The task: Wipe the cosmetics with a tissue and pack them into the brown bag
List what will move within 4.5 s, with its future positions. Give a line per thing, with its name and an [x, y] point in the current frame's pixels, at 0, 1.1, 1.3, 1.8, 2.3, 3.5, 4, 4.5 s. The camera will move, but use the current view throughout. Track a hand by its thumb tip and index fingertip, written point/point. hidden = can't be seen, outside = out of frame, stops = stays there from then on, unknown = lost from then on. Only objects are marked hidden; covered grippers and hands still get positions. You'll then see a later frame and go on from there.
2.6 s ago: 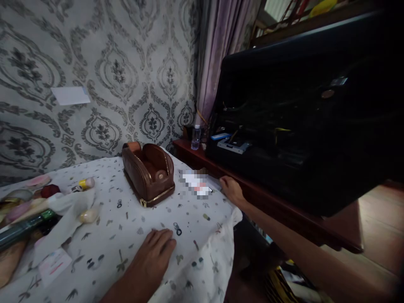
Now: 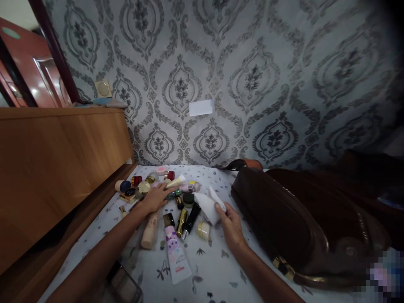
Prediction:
white tissue: [210, 205] [219, 212] [221, 210] [222, 215] [223, 211] stops
red jar with rose-gold lid: [170, 175] [174, 171] [175, 171] [221, 205] [214, 215] stops
left hand: [165, 200]/[177, 187] [176, 173]/[175, 165] [178, 173]/[177, 167] [216, 204]/[221, 199] [195, 187]/[199, 186] [147, 179]/[144, 175] [138, 173]/[136, 171] [134, 183]/[131, 177]
right hand: [215, 202]/[215, 209] [224, 202]/[221, 205] [224, 206]/[226, 207] [229, 201]/[227, 195] [213, 207]/[213, 204] stops

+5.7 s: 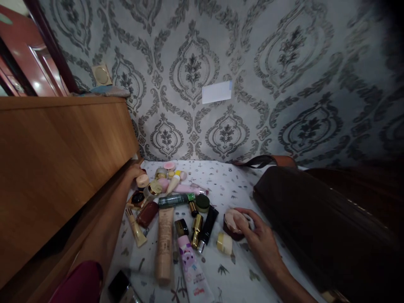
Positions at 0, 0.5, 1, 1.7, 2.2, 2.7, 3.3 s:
slim green bottle: [176, 200] [176, 200] [176, 200] [178, 207] [187, 192] [175, 195] [175, 195]
black cosmetic tube: [208, 227] [208, 227] [208, 227] [208, 227] [208, 227] [206, 204] [200, 211]
long pale pink tube: [189, 189] [189, 189] [189, 189] [189, 189] [193, 176] [191, 180] [191, 180]

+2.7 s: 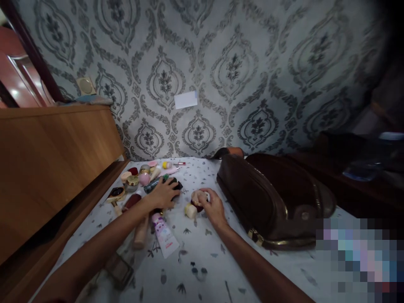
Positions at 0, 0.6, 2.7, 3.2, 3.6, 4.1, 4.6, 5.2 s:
white tissue: [207, 196] [207, 198] hidden hidden hidden hidden [197, 219] [170, 212]
red jar with rose-gold lid: [198, 200] [200, 200] hidden [196, 201] [198, 201] [191, 209] [195, 202] [194, 206]
glass foundation bottle with black cap: [119, 269] hidden [137, 226] [130, 228] stops
pink and white cartoon tube: [164, 235] [164, 235] [164, 235] [155, 224] [148, 216] [152, 220] stops
left hand: [175, 203]/[179, 197] [188, 168]/[187, 164] [130, 226]/[136, 219] [169, 219]/[172, 215] [176, 212]/[180, 213] [202, 219]/[198, 195] [188, 209]/[187, 205] [166, 200]/[172, 195]

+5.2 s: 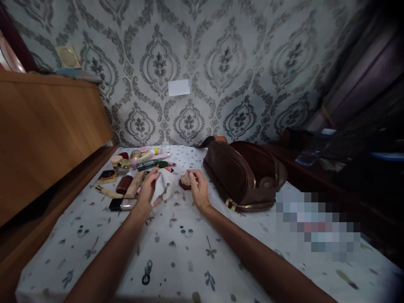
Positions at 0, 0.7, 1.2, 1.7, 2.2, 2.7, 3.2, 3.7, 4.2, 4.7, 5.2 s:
white tissue: [165, 185] [182, 193] [172, 190] [173, 187] [179, 193] [183, 191] [183, 189] [188, 191] [181, 194] [175, 198] [175, 196]
red jar with rose-gold lid: [186, 181] [187, 179] [187, 181] [190, 192] [191, 197] [196, 195] [192, 197] [194, 195] [195, 192] [190, 196] [187, 201]
left hand: [162, 174]/[167, 172] [188, 191]/[187, 188] [172, 185]/[173, 183] [174, 187]/[175, 181] [181, 192]/[182, 186] [181, 191]/[187, 186] [181, 192]/[189, 188] [183, 193]/[193, 195] [175, 194]/[183, 198] [170, 193]/[179, 195] [172, 193]/[182, 194]
right hand: [191, 173]/[186, 173] [185, 185]/[186, 186] [184, 188]/[193, 174] [185, 202]/[186, 188] [184, 209]/[191, 191] [190, 203]/[194, 186] [191, 204]/[191, 190] [189, 201]/[192, 188] [190, 199]/[193, 186] [187, 205]/[188, 185] [187, 211]/[188, 182]

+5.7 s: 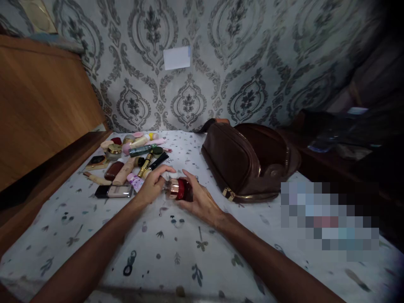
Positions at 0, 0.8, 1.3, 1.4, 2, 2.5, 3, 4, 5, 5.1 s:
white tissue: [166, 183] [174, 177] [180, 179] [181, 179] [181, 177] [176, 174] [170, 178] [177, 178] [169, 177] [170, 178]
red jar with rose-gold lid: [179, 189] [180, 187] [185, 185] [185, 184] [189, 179] [190, 175] [189, 183] [187, 185] [185, 182] [187, 180]
left hand: [163, 179]/[174, 173] [166, 179]/[181, 178] [173, 179]/[184, 181] [172, 179]/[186, 182] [171, 178]/[186, 181] [167, 176]/[182, 176] [167, 177]/[177, 176] [171, 176]/[180, 177] [171, 176]/[173, 175] [173, 178]/[173, 175]
right hand: [177, 201]/[180, 169] [177, 198]/[179, 174] [176, 193]/[181, 176] [176, 192]/[181, 176] [187, 178]/[187, 177] [196, 171]/[188, 174] [195, 175]/[182, 178] [183, 188]/[185, 178] [182, 189]/[185, 174] [182, 186]/[187, 172]

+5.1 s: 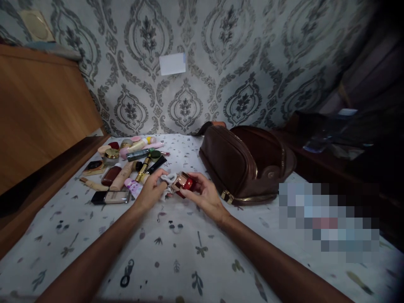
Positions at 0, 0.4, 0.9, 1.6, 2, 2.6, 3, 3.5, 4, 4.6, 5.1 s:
white tissue: [168, 183] [172, 190] [180, 188] [172, 184] [177, 190] [169, 184] [172, 179] [171, 181] [172, 182] [170, 183] [167, 183]
red jar with rose-gold lid: [184, 184] [190, 181] [193, 182] [187, 182] [186, 194] [184, 189] [184, 186] [183, 187] [182, 191] [184, 189] [179, 191]
left hand: [171, 182]/[171, 179] [174, 185]/[174, 182] [174, 189]/[189, 183] [169, 182]/[179, 182] [168, 189]/[185, 185] [168, 184]/[175, 183] [172, 182]/[179, 176] [173, 178]/[177, 176] [172, 181]/[177, 180] [172, 183]/[177, 182] [169, 182]/[174, 180]
right hand: [180, 190]/[185, 176] [184, 188]/[191, 173] [185, 188]/[191, 175] [180, 192]/[185, 174] [179, 202]/[176, 182] [179, 199]/[180, 183] [182, 188]/[181, 175] [179, 200]/[180, 180] [179, 198]/[182, 181] [179, 193]/[184, 180] [179, 199]/[182, 179]

